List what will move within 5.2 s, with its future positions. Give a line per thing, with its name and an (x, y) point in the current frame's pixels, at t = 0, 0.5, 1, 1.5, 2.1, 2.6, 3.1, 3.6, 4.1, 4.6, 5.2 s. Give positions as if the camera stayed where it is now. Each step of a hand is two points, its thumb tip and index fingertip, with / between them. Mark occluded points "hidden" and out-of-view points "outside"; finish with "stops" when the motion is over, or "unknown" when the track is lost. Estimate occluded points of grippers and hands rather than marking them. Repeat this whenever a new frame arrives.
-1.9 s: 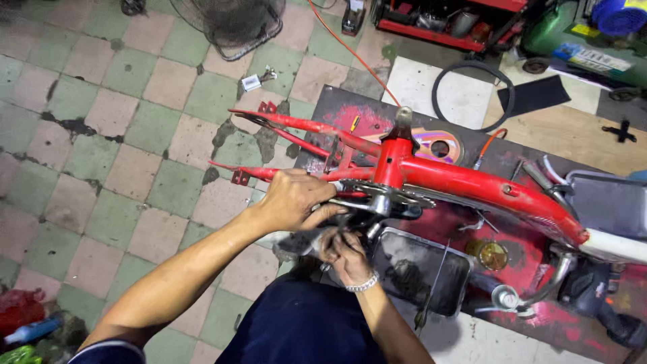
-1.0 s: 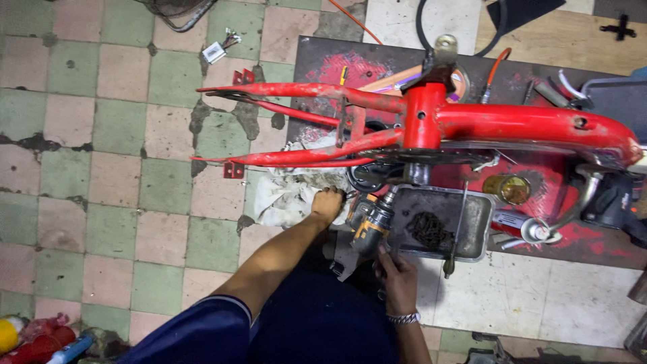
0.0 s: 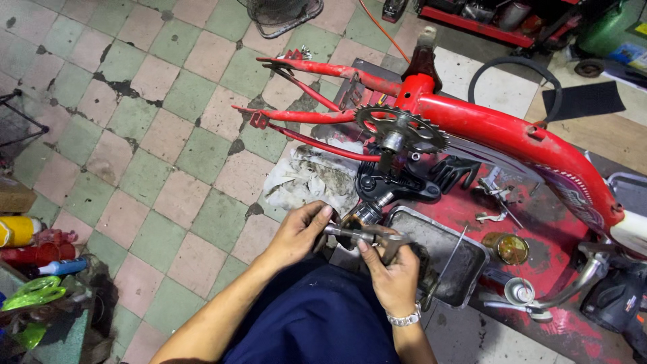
silver combination wrench: (389, 248) (421, 254) (387, 250) (362, 250) (345, 235) (337, 230) (344, 197) (335, 175) hidden hidden hidden
cylindrical metal crank puller: (350, 234) (367, 232) (353, 236) (334, 236) (324, 226) (313, 221) (312, 200) (292, 177) (341, 194) (381, 177) (365, 161)
left hand: (331, 215)/(335, 216) (346, 237)/(350, 219) (340, 221)/(347, 220) (331, 213)/(346, 229) (314, 213)/(328, 216) (311, 205)/(323, 219) (302, 203)/(310, 211) (297, 186)/(305, 174) (323, 169)/(333, 146) (355, 156)/(360, 147) (346, 156)/(352, 147)
right hand: (361, 243)/(368, 226) (384, 246)/(390, 229) (364, 249)/(373, 233) (340, 246)/(349, 231) (323, 234)/(331, 216) (317, 226)/(324, 211) (325, 198)/(327, 195) (330, 170)/(338, 170) (342, 200)/(329, 204) (369, 170)/(389, 176) (360, 148)/(378, 158)

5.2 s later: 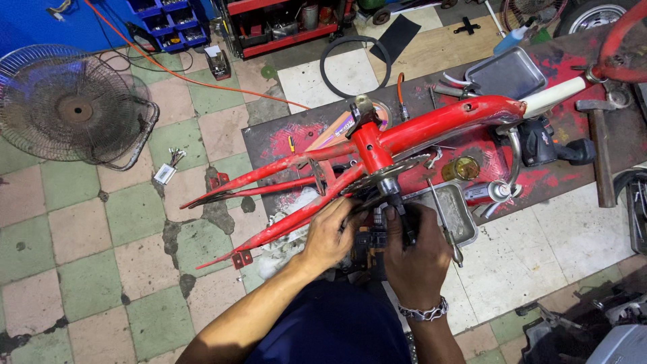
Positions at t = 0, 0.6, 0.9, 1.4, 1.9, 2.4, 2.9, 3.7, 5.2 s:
metal chainring with crank arm: (385, 177) (384, 176) (382, 177) (380, 178) (381, 178) (381, 178) (381, 177) (378, 176) (371, 172)
cylindrical metal crank puller: (401, 214) (393, 202) (394, 208) (391, 209) (395, 209) (394, 205) (394, 204) (393, 205) (390, 219)
left hand: (359, 216)/(358, 206) (360, 213)/(357, 202) (359, 215)/(354, 205) (357, 214)/(355, 205) (354, 215)/(355, 205) (359, 213)/(357, 205) (360, 214)/(357, 206) (363, 212)/(357, 203) (332, 245)/(323, 252)
right hand: (390, 209)/(407, 205) (407, 197)/(390, 222) (390, 205)/(402, 207) (399, 198)/(389, 217) (403, 195)/(388, 216) (400, 194)/(394, 220) (398, 201)/(397, 218) (397, 197)/(396, 217) (386, 243)/(376, 255)

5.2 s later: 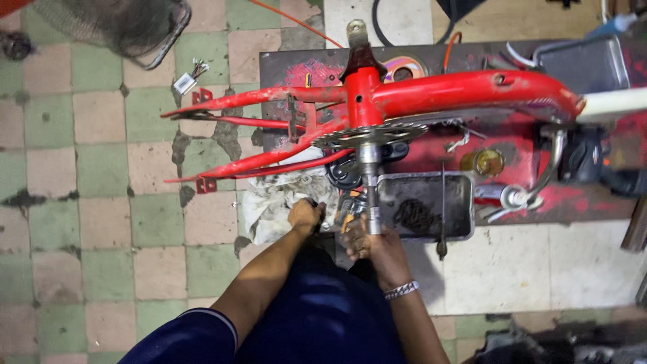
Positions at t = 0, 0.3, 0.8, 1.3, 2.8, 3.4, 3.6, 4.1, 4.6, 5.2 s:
metal chainring with crank arm: (368, 139) (368, 139) (368, 139) (378, 147) (378, 161) (383, 159) (381, 156) (377, 155) stops
silver combination wrench: hidden (308, 201) (374, 257) (444, 210) (374, 213) (456, 187) (474, 184) (454, 180) (429, 178) (407, 173)
cylindrical metal crank puller: (371, 197) (363, 196) (380, 197) (380, 197) (377, 204) (387, 209) (391, 213) (382, 206) (377, 202) (377, 195)
left hand: (324, 206)/(315, 210) (317, 205)/(312, 209) (360, 246)/(353, 233) (346, 184)/(338, 170) (334, 187)/(311, 179) (334, 193)/(316, 167) (335, 191)/(317, 164) (329, 189)/(309, 168) (328, 183)/(297, 178) (332, 186)/(310, 177)
right hand: (365, 220)/(352, 229) (370, 228)/(360, 238) (364, 229)/(355, 231) (443, 220)/(439, 210) (379, 205)/(361, 214) (434, 196)/(455, 190) (427, 197)/(456, 185) (415, 194)/(442, 190) (409, 181)/(417, 179) (397, 170)/(402, 185)

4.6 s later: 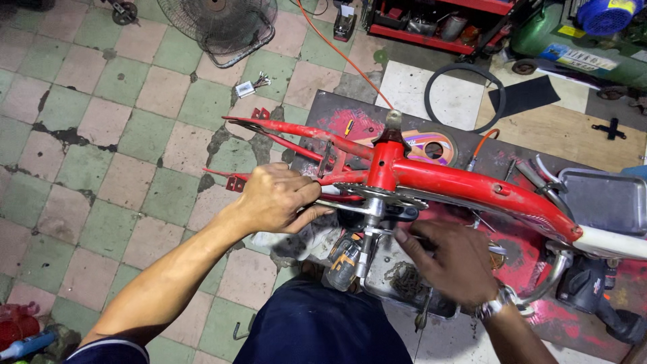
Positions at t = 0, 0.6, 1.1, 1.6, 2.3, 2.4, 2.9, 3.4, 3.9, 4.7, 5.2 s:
silver combination wrench: (420, 240) (404, 230) (401, 278) (399, 238) (405, 231) (408, 228) (396, 226) (390, 238) (424, 265) (421, 279) (414, 266)
left hand: (329, 214)/(304, 200) (332, 217)/(316, 203) (327, 237)/(314, 212) (368, 268)/(380, 270) (367, 262)/(383, 257) (361, 264)/(379, 262) (372, 265)/(384, 261) (374, 242)/(364, 212) (321, 215)/(325, 205) (304, 208)/(306, 195) (323, 216)/(314, 197)
right hand: (400, 237)/(409, 237) (396, 224)/(397, 239) (406, 259)/(383, 261) (399, 220)/(380, 233) (400, 221)/(381, 228) (400, 220)/(382, 228) (395, 219)/(376, 228) (384, 231)/(382, 218) (420, 272)/(422, 264) (420, 288)/(423, 270) (430, 291)/(415, 261)

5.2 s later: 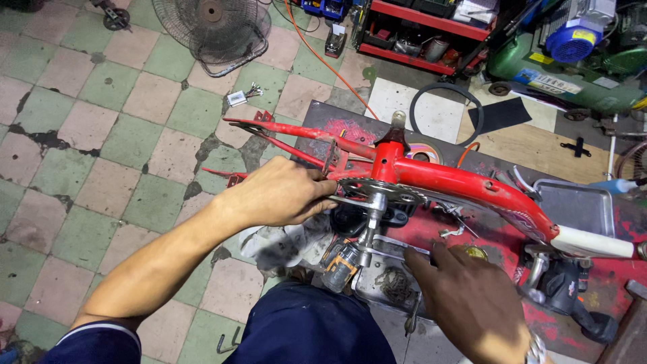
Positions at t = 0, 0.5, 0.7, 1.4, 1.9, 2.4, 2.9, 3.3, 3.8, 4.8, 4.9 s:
metal chainring with crank arm: (377, 193) (379, 195) (381, 193) (375, 194) (378, 195) (379, 197) (380, 196) (379, 200) (368, 233) (353, 252) (348, 258)
silver combination wrench: (414, 260) (411, 263) (404, 261) (392, 266) (421, 257) (403, 264) (337, 268) (373, 279) (366, 306) (360, 304) (354, 307)
cylindrical metal crank puller: (369, 238) (369, 243) (372, 245) (366, 248) (368, 240) (370, 243) (367, 245) (366, 248) (359, 277) (345, 291) (341, 298)
left hand: (332, 209)/(322, 192) (332, 208)/(313, 196) (334, 206)/(316, 197) (334, 208)/(318, 197) (334, 211)/(322, 198) (335, 211)/(322, 200) (337, 209)/(324, 197) (333, 212)/(314, 203) (331, 249)/(315, 237) (328, 279)/(323, 281) (324, 290)/(316, 296)
right hand: (430, 283)/(416, 255) (399, 266)/(412, 267) (409, 266)/(413, 265) (393, 262)/(380, 268) (416, 269)/(427, 258) (412, 278)/(412, 263) (357, 239)/(331, 260) (411, 274)/(356, 267) (391, 277)/(358, 270) (354, 302)/(341, 302) (349, 310)/(339, 317)

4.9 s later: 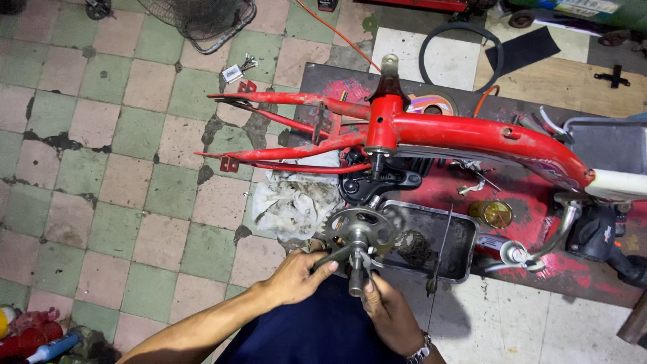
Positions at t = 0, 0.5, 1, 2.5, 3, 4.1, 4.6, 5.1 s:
metal chainring with crank arm: (359, 232) (349, 267) (359, 245) (438, 269) (438, 261) (430, 260) (438, 220) (450, 192)
silver combination wrench: (369, 280) (369, 318) (415, 304) (467, 290) (465, 292) (449, 292) (463, 284) (441, 273)
cylindrical metal crank puller: (357, 271) (353, 318) (370, 287) (446, 286) (445, 277) (433, 285) (460, 275) (443, 262)
left hand: (336, 266)/(329, 271) (330, 308)/(313, 312) (336, 279)/(322, 275) (427, 299)/(405, 294) (426, 291)/(405, 286) (420, 286)/(402, 285) (434, 235)/(417, 250) (449, 222)/(434, 214)
right hand: (364, 283)/(354, 291) (364, 321)/(355, 312) (405, 287)/(397, 306) (443, 285)/(444, 285) (445, 277)/(444, 280) (433, 279)/(432, 281) (460, 263)/(454, 265) (435, 249)/(435, 249)

